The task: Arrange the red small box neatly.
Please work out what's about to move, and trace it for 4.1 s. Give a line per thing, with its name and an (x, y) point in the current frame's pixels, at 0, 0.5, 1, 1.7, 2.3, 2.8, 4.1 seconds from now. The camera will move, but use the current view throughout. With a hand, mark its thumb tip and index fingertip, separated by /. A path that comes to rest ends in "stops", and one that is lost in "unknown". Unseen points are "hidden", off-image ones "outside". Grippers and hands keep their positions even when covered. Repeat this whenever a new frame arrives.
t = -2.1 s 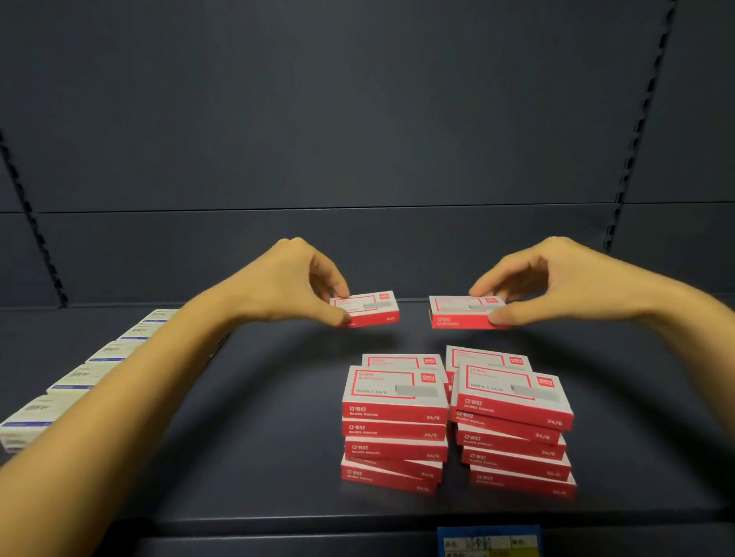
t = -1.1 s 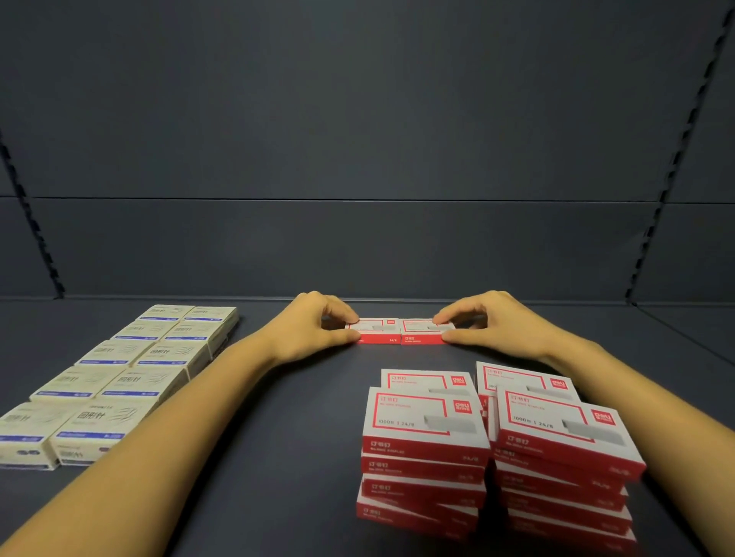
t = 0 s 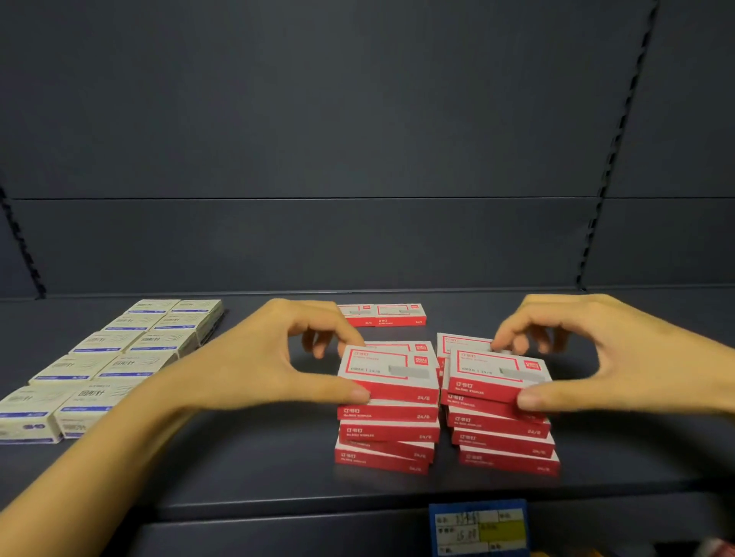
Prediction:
small red and white staple box: (388, 371) (351, 278) (348, 303) (354, 302) stops
small red and white staple box: (498, 374) (439, 283) (406, 302) stops
small red and white staple box: (399, 348) (399, 348) (399, 348) (399, 348) (399, 348) (394, 350) (351, 328)
small red and white staple box: (469, 343) (469, 343) (469, 343) (469, 343) (469, 343) (476, 350) (402, 330)
left hand: (369, 399)/(378, 362) (345, 285)/(338, 276) (338, 312)/(326, 296) (364, 334)/(371, 316) (376, 363)/(382, 341) (377, 357)/(384, 339) (336, 333)/(340, 327)
right hand: (534, 413)/(488, 345) (452, 297)/(441, 282) (412, 307)/(409, 290) (447, 286)/(433, 282) (507, 362)/(481, 342) (498, 359)/(478, 343) (413, 333)/(411, 319)

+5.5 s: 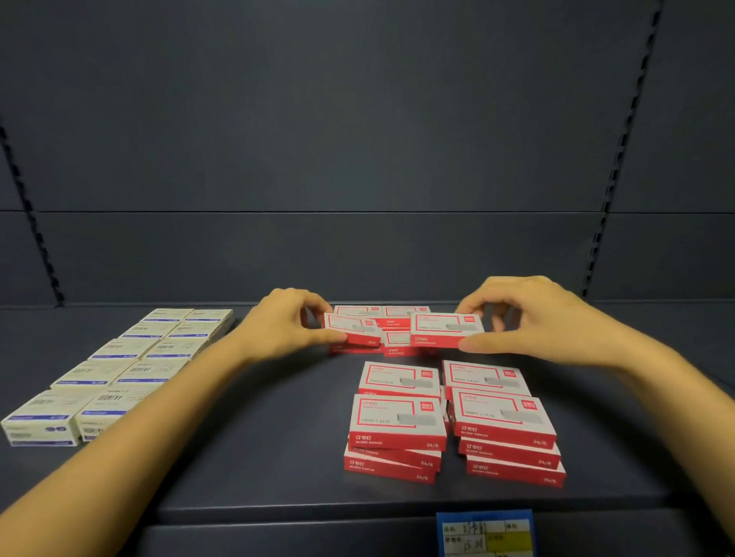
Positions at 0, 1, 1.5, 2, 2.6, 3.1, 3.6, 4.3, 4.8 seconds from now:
small red and white staple box: (447, 328) (409, 328) stops
small red and white staple box: (400, 378) (400, 378) (402, 376) (358, 353) (354, 356) (359, 361) stops
small red and white staple box: (486, 378) (486, 378) (482, 376) (472, 368) (423, 358) (420, 367) stops
small red and white staple box: (397, 420) (397, 420) (397, 420) (397, 420) (397, 420) (397, 420) (381, 370) (354, 345) (359, 344)
small red and white staple box: (504, 417) (504, 417) (504, 417) (504, 417) (504, 417) (504, 417) (490, 400) (424, 335) (417, 349)
left hand: (348, 333)/(337, 318) (368, 380)/(381, 360) (371, 384)/(385, 363) (341, 354)/(350, 334) (338, 361)/(336, 347) (358, 425)/(374, 382) (359, 388)/(355, 359) (341, 354)/(339, 343) (367, 382)/(350, 356)
right hand: (468, 344)/(450, 316) (466, 334)/(452, 329) (509, 386)/(484, 367) (487, 379)/(481, 367) (432, 361)/(425, 345) (513, 398)/(482, 372) (511, 412)/(492, 385) (444, 323)/(432, 306) (431, 361)/(433, 342)

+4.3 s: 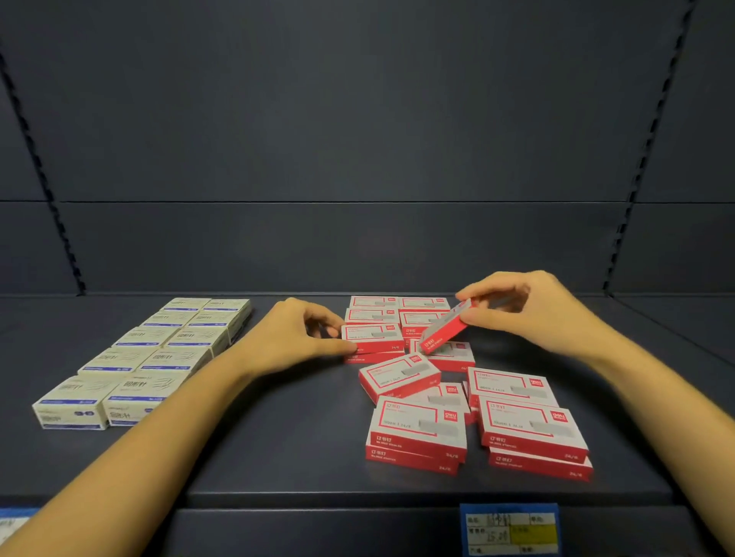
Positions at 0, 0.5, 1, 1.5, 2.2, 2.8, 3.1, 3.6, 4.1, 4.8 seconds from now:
small red and white staple box: (446, 326) (436, 342) stops
small red and white staple box: (399, 376) (399, 376) (401, 373) (378, 362) (373, 370) (371, 372) (371, 374) (381, 381) stops
small red and white staple box: (511, 386) (511, 386) (511, 386) (512, 383) (503, 381) (432, 361) (435, 371) (454, 381) stops
small red and white staple box: (418, 427) (418, 427) (418, 427) (418, 427) (418, 427) (418, 427) (418, 427) (418, 427) (418, 427) (429, 444)
small red and white staple box: (411, 461) (411, 461) (411, 461) (411, 461) (411, 461) (411, 461) (411, 461) (411, 461) (411, 461) (422, 477)
left hand: (360, 345)/(357, 333) (388, 373)/(370, 347) (389, 384)/(385, 366) (362, 375)/(363, 354) (360, 384)/(358, 356) (360, 385)/(358, 357) (358, 389)/(359, 360) (382, 403)/(391, 374) (387, 408)/(404, 384) (402, 419)/(413, 390)
right hand: (466, 314)/(452, 297) (451, 353)/(452, 334) (528, 392)/(506, 370) (507, 392)/(498, 376) (508, 400)/(497, 385) (431, 386)/(419, 342) (433, 387)/(416, 351) (509, 386)/(488, 373) (536, 407)/(505, 392) (551, 416)/(511, 392)

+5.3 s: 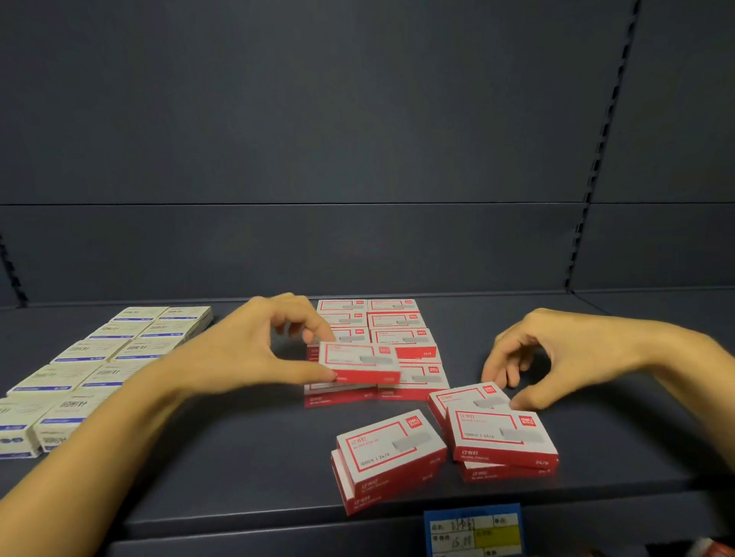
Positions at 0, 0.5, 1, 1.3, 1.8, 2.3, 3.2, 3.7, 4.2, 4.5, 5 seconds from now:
small red and white staple box: (359, 362) (340, 370) stops
small red and white staple box: (469, 400) (476, 369) (411, 366) stops
small red and white staple box: (392, 448) (392, 448) (392, 448) (392, 448) (367, 432) (335, 411) (336, 433) stops
small red and white staple box: (503, 436) (503, 436) (503, 436) (503, 436) (503, 440) (434, 399) (415, 434) stops
small red and white staple box: (384, 483) (384, 483) (384, 483) (384, 483) (384, 483) (384, 483) (384, 470) (331, 416) (332, 406) stops
small red and white staple box: (510, 471) (510, 471) (510, 471) (510, 471) (510, 471) (510, 471) (502, 452) (495, 428) (420, 397) stops
left hand: (338, 381)/(338, 349) (323, 383)/(324, 359) (340, 375)/(333, 356) (363, 483)/(360, 421) (347, 468)/(327, 418) (309, 438)/(311, 406) (368, 509)/(339, 452) (308, 436)/(305, 411) (304, 428)/(319, 388) (309, 427)/(317, 387) (306, 362)/(302, 361)
right hand: (505, 405)/(478, 391) (505, 374)/(487, 354) (436, 376)/(423, 351) (506, 390)/(477, 368) (543, 480)/(497, 417) (444, 419)/(431, 371) (541, 482)/(490, 417) (528, 476)/(492, 407) (434, 427)/(425, 377) (441, 429)/(414, 378) (440, 388)/(422, 347)

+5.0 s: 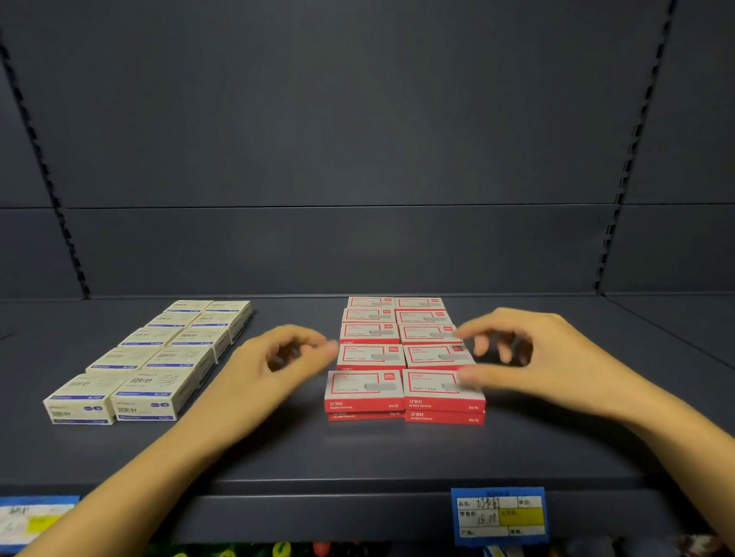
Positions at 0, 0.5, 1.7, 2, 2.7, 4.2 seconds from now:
left hand: (343, 348)/(337, 348) (341, 277)/(369, 310) (342, 277)/(363, 301) (325, 280)/(347, 308) (341, 291)/(370, 322) (366, 296)/(375, 298)
right hand: (467, 375)/(449, 339) (467, 277)/(458, 294) (451, 273)/(435, 293) (472, 283)/(448, 304) (457, 290)/(422, 313) (422, 299)/(414, 318)

